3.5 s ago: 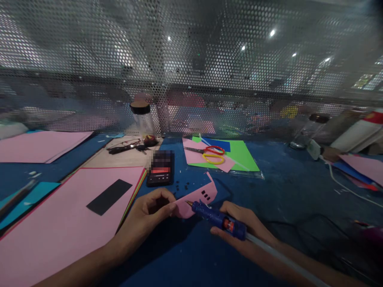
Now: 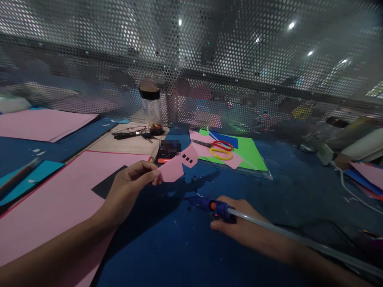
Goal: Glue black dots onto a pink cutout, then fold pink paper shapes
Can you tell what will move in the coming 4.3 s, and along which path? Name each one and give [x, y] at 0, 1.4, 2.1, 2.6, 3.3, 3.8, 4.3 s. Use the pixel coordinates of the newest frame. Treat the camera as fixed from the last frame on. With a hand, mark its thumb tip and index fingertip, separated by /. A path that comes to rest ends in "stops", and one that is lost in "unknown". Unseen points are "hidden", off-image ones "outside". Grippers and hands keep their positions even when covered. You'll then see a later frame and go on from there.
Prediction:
pink paper glasses cutout: [179, 163] [193, 184] [197, 194] [197, 193] [197, 193] [197, 193] [196, 190]
blue hot glue gun: [214, 208] [232, 220] [226, 223] stops
left hand: [161, 172]/[160, 176] [173, 187]/[169, 193] [177, 193]/[173, 199] [177, 193]/[173, 199] [178, 193]/[174, 199] [178, 193]/[174, 200] [177, 190]/[172, 196]
right hand: [214, 224]/[221, 221] [232, 226]/[224, 217] [237, 230]/[220, 218] [240, 230]/[219, 216] [238, 232]/[220, 218] [234, 230]/[218, 219] [240, 232]/[219, 218]

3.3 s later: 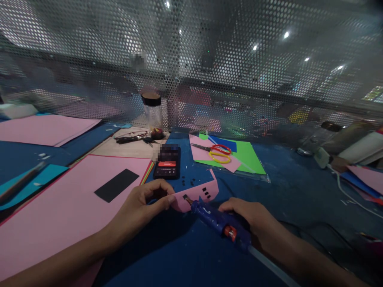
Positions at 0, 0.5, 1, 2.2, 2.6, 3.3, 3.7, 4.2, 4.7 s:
pink paper glasses cutout: [196, 195] [196, 195] [194, 192] [194, 191] [194, 192] [194, 191] [194, 192] [194, 191] [193, 188]
blue hot glue gun: [222, 223] [220, 223] [222, 223] [219, 219] [218, 220] [217, 220] [217, 220] [218, 221] [222, 212]
right hand: [236, 233]/[218, 220] [232, 232]/[216, 220] [237, 234]/[217, 220] [233, 232]/[219, 225] [233, 232]/[220, 225] [230, 229]/[222, 225] [230, 230]/[223, 225] [232, 230]/[224, 225] [217, 226]/[223, 225]

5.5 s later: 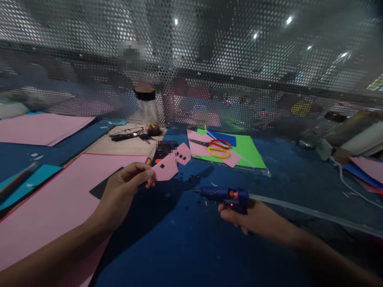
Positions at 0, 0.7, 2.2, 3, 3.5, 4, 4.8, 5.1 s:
pink paper glasses cutout: [172, 162] [174, 164] [187, 178] stops
blue hot glue gun: [226, 197] [216, 214] [223, 210] [219, 208] stops
small black paper square: [162, 166] [164, 167] [176, 183] stops
left hand: [155, 172]/[153, 176] [156, 174]/[153, 178] [168, 185]/[165, 193] stops
right hand: [220, 213]/[220, 213] [218, 230]/[226, 228] [216, 224]/[224, 223] [213, 221]/[220, 220] stops

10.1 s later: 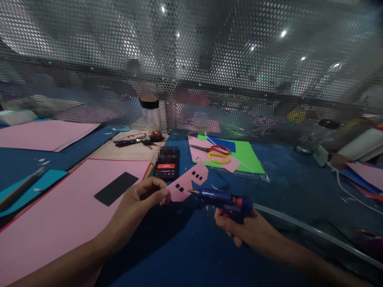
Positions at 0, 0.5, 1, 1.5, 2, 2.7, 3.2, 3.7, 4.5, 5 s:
pink paper glasses cutout: [188, 181] [179, 169] [173, 164] [175, 167] [176, 167] [187, 180] [189, 182] stops
blue hot glue gun: [227, 203] [230, 192] [228, 202] [227, 206] [227, 205] [237, 208] [228, 217] [225, 215] stops
small black paper square: [178, 186] [169, 176] [165, 171] [166, 173] [167, 173] [177, 185] [178, 188] stops
small black paper square: [181, 189] [174, 179] [169, 173] [171, 175] [171, 176] [181, 187] [182, 191] stops
left hand: [169, 189]/[166, 197] [161, 182]/[160, 187] [157, 178]/[156, 180] [160, 180]/[158, 183] [160, 180]/[158, 183] [168, 189]/[165, 195] [170, 192]/[167, 199] stops
right hand: [214, 219]/[216, 222] [221, 208]/[221, 211] [228, 217]/[231, 220] [229, 220]/[231, 223] [228, 219]/[231, 222] [226, 221]/[228, 220] [221, 226]/[228, 226] [219, 226]/[224, 224] stops

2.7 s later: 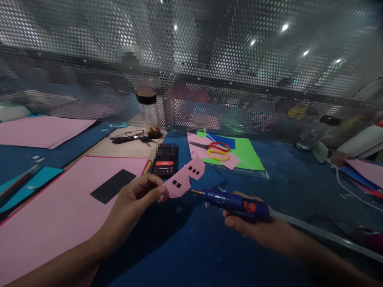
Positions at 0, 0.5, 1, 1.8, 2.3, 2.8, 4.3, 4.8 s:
pink paper glasses cutout: [185, 177] [188, 180] [187, 181] [188, 180] [188, 180] [188, 179] [194, 211] [196, 210]
blue hot glue gun: [236, 205] [227, 215] [224, 213] [222, 212] [222, 214] [227, 211] [249, 184] [240, 199]
small black paper square: [175, 183] [176, 185] [177, 186] [177, 186] [177, 187] [176, 186] [179, 212] [182, 213]
small black paper square: [179, 185] [180, 189] [181, 189] [181, 189] [181, 190] [180, 189] [182, 217] [185, 218]
small black paper square: hidden [186, 193] [186, 192] [185, 192] [186, 192] [185, 191] [185, 222] [187, 223]
left hand: [166, 187]/[163, 193] [168, 189]/[165, 197] [168, 190]/[165, 196] [168, 190]/[165, 197] [167, 190]/[165, 196] [167, 190]/[165, 197] [170, 213]/[166, 215] [173, 211]/[170, 211]
right hand: [225, 219]/[227, 217] [220, 223]/[227, 224] [218, 224]/[223, 222] [218, 222]/[223, 220] [220, 223]/[224, 221] [219, 222]/[224, 221] [249, 193]/[247, 182] [249, 207]/[239, 194]

